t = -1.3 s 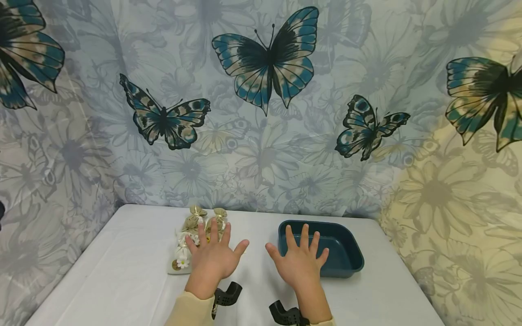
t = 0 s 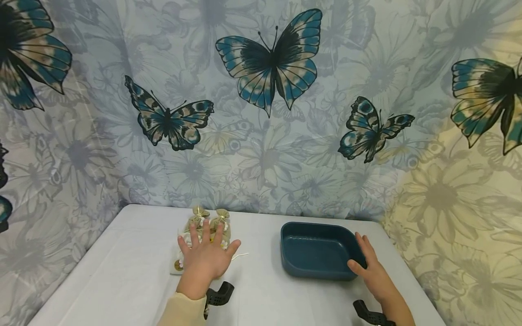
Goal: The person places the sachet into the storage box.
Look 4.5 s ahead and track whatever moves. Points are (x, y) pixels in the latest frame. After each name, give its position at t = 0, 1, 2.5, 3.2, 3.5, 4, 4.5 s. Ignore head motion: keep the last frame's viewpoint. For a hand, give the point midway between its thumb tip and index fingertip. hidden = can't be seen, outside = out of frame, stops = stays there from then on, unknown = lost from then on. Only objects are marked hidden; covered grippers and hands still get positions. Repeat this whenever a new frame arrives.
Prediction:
white sachet with daisy: (178, 264) (178, 264) (178, 264) (193, 257) stops
left hand: (237, 232) (231, 234) (193, 258) (193, 262) stops
right hand: (361, 245) (350, 252) stops

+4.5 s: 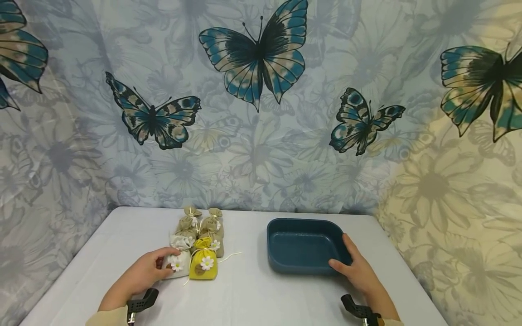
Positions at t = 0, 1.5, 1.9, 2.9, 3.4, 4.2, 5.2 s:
white sachet with daisy: (179, 259) (176, 247) (182, 245) (248, 219) (273, 217) (281, 221) (283, 229)
left hand: (185, 264) (179, 249) (186, 248) (253, 222) (279, 220) (288, 222) (285, 227)

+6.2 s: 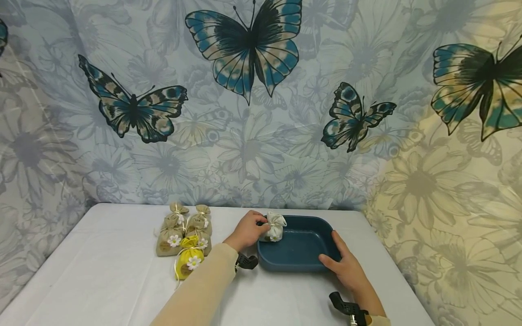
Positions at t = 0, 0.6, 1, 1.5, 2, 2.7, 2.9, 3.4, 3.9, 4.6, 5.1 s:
white sachet with daisy: (274, 229) (273, 232) (281, 238) stops
yellow sachet with daisy: (190, 260) (190, 260) (190, 260) (190, 260) (190, 260) (190, 260) (192, 267) (194, 269) (192, 271) (192, 273) (194, 280)
left hand: (276, 226) (274, 223) (271, 216) (235, 198) (190, 231) (188, 259) (189, 260) (194, 265) (195, 266) (198, 268) (199, 273)

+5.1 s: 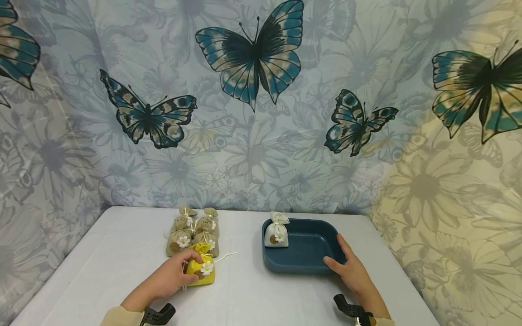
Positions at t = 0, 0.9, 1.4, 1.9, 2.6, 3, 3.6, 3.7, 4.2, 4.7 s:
yellow sachet with daisy: (202, 267) (211, 270) (233, 255) (255, 241) (278, 231) (285, 234) (282, 242) (283, 242) (282, 248) (282, 247)
left hand: (206, 272) (217, 274) (238, 259) (260, 244) (283, 234) (290, 237) (289, 244) (289, 245) (289, 253) (286, 250)

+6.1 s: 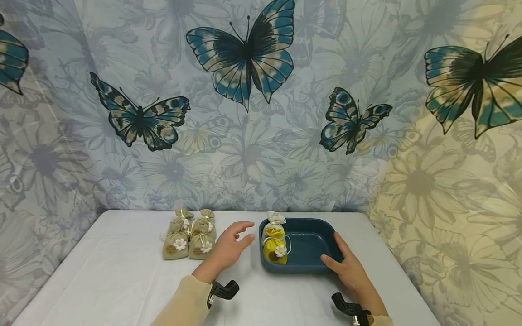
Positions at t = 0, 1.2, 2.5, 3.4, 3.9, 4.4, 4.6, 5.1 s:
beige burlap sachet with daisy: (201, 245) (201, 245) (201, 245) (205, 250) (207, 252) (208, 252) stops
left hand: (262, 230) (203, 228) (204, 245) (210, 251) (213, 256) (216, 256) (218, 256) (222, 255)

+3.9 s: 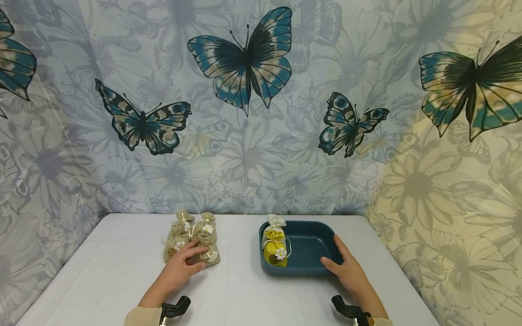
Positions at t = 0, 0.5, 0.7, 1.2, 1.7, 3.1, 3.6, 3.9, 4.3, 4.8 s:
beige burlap sachet with daisy: (207, 254) (208, 254) (210, 255) (212, 253) (214, 255) (232, 264) (242, 256) (251, 249) (261, 240) (274, 236)
left hand: (214, 258) (216, 258) (218, 258) (222, 257) (224, 259) (241, 264) (251, 256) (258, 249) (268, 240) (282, 235)

